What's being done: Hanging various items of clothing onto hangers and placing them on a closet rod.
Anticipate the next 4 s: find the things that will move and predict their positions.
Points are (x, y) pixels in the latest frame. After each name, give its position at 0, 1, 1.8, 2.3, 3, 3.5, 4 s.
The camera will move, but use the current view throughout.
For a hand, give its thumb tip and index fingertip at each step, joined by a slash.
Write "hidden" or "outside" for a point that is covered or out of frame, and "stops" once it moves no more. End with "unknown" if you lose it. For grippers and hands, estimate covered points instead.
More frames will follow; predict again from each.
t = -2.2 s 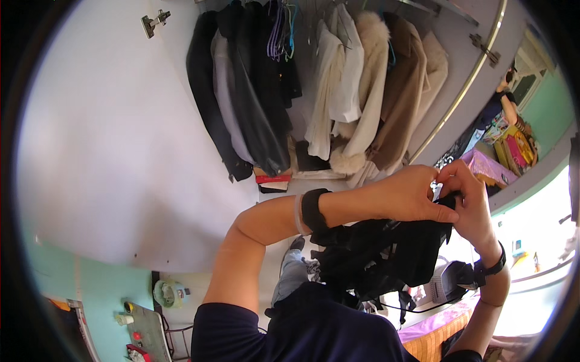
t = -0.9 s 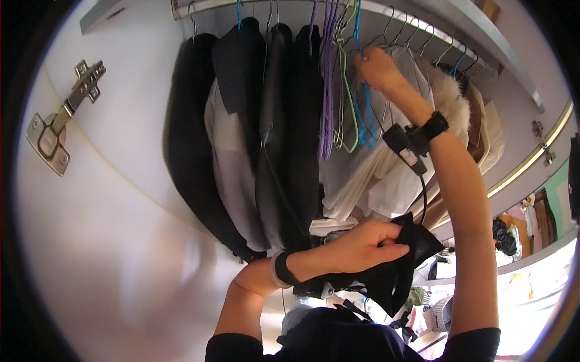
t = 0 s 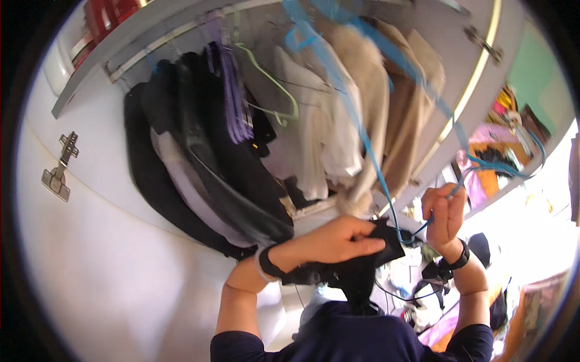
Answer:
blue clothes hanger: (408, 127) (499, 311) (464, 323) (450, 323) (453, 325) stops
sheer black blouse: (362, 267) (425, 353) outside outside (417, 357) (416, 358) (407, 346)
black and white floral dress: (322, 279) (443, 337) (429, 345) (429, 342) (434, 337) (433, 336) (437, 344)
left hand: (382, 245)/(363, 248) (418, 346)/(428, 340) (402, 361)/(418, 359) (403, 355)/(417, 353) (409, 346)/(423, 343) (409, 348)/(422, 346) (399, 337)/(414, 335)
right hand: (439, 198)/(437, 189) (541, 302)/(543, 290) (521, 278)/(517, 290) (503, 281)/(500, 295) (507, 276)/(505, 283) unknown

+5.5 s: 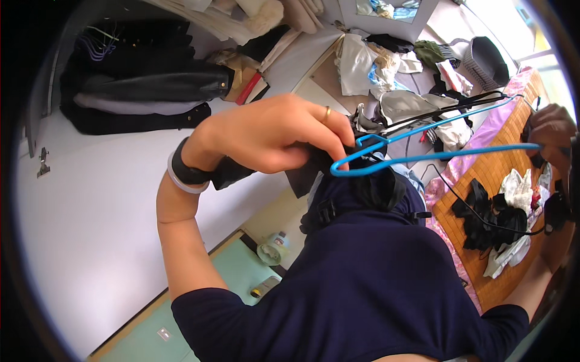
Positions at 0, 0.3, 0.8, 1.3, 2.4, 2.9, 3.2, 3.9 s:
blue clothes hanger: (462, 134) (466, 158) (477, 123) (479, 23) outside (426, 55) (440, 45) hidden
sheer black blouse: (313, 167) (319, 179) (333, 127) (334, 94) (379, 92) (351, 67) (346, 88) (346, 42)
black and white floral dress: (403, 109) (409, 108) (423, 102) (412, 89) hidden outside (385, 59) (381, 99)
left hand: (302, 149)/(340, 161) (307, 165)/(335, 176) (332, 96)/(373, 110) (348, 54)/(350, 45) (419, 31)/(422, 13) outside (350, 28)/(351, 5) outside
right hand: (539, 146)/(530, 134) (546, 187)/(543, 164) (556, 143)/(548, 127) unknown

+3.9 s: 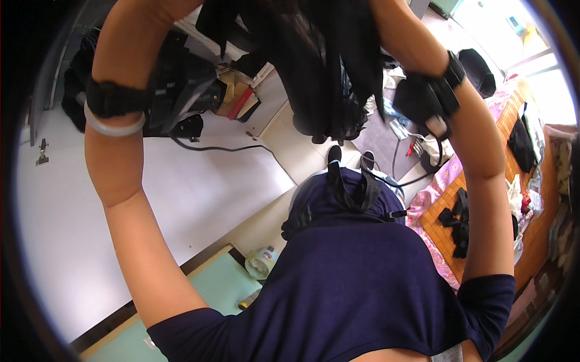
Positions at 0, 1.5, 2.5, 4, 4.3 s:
blue clothes hanger: hidden (452, 41) (484, 19) (416, 0) outside
sheer black blouse: (313, 54) (368, 64) (397, 61) (352, 33) (328, 31)
black and white floral dress: (349, 104) (349, 134) (359, 130) (343, 112) (315, 111)
left hand: outside (245, 5)/(250, 3) outside outside outside
right hand: outside (520, 36)/(494, 14) unknown

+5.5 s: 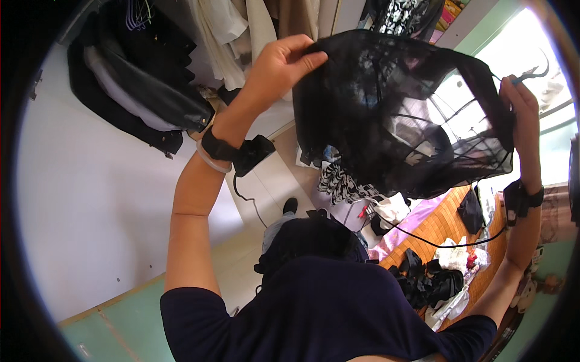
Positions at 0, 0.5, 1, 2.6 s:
blue clothes hanger: (471, 95) (495, 105) (468, 106) hidden
sheer black blouse: (399, 113) (421, 115) (397, 125) hidden
left hand: (323, 61)/(320, 58) (319, 115)/(322, 99) (324, 67)/(327, 54) (304, 77)/(284, 49)
right hand: (514, 79)/(506, 79) (549, 96)/(541, 92) (511, 74)/(509, 84) unknown

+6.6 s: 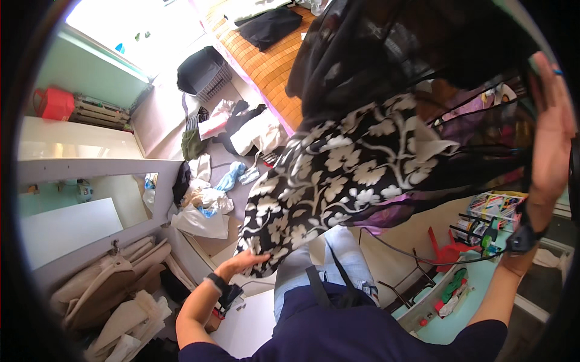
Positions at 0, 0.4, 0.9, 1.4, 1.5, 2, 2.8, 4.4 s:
blue clothes hanger: (517, 81) (414, 57) (402, 82) (406, 78) stops
sheer black blouse: (417, 81) (375, 87) (360, 101) (396, 105) stops
black and white floral dress: (331, 181) (348, 161) (352, 144) (378, 142) (371, 149) (371, 141) (375, 149) (376, 122)
left hand: (272, 255)/(272, 249) (279, 254)/(282, 247) (335, 211)/(337, 195) (363, 168)/(376, 171) (364, 158)/(381, 166) (365, 147)/(370, 148) (359, 180)/(369, 151) (375, 98)/(380, 92)
right hand: (549, 91)/(532, 50) (431, 46)/(427, 41) (414, 65)/(412, 68) (391, 203)/(389, 188) (377, 228)/(384, 194) (377, 189)/(375, 179) (384, 220)/(394, 195) (390, 90)/(384, 91)

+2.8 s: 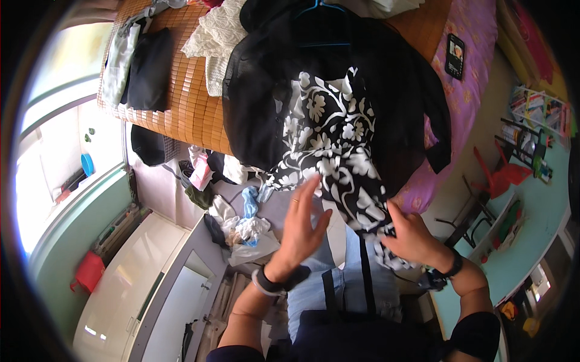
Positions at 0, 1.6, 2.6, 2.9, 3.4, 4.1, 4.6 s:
blue clothes hanger: (323, 25) (323, 25) (348, 34) (363, 58) (356, 54) (396, 184) (419, 242)
sheer black blouse: (333, 77) (333, 77) (307, 81) (311, 101) (293, 114) (322, 143) (346, 166)
black and white floral dress: (335, 158) (322, 108) (318, 113) (322, 126) (326, 112) (349, 130) (331, 128)
left hand: (333, 214)/(325, 179) (303, 77)/(304, 66) (292, 48)/(291, 37) (304, 74)/(305, 60) (288, 83)/(290, 67) (316, 190)/(321, 174) (354, 249)/(370, 230)
right hand: (380, 238)/(380, 205) (313, 56)/(308, 58) (347, 91)/(329, 55) (331, 90)/(323, 81) (381, 95)/(372, 89) (422, 204)/(412, 166) (425, 157)/(422, 146)

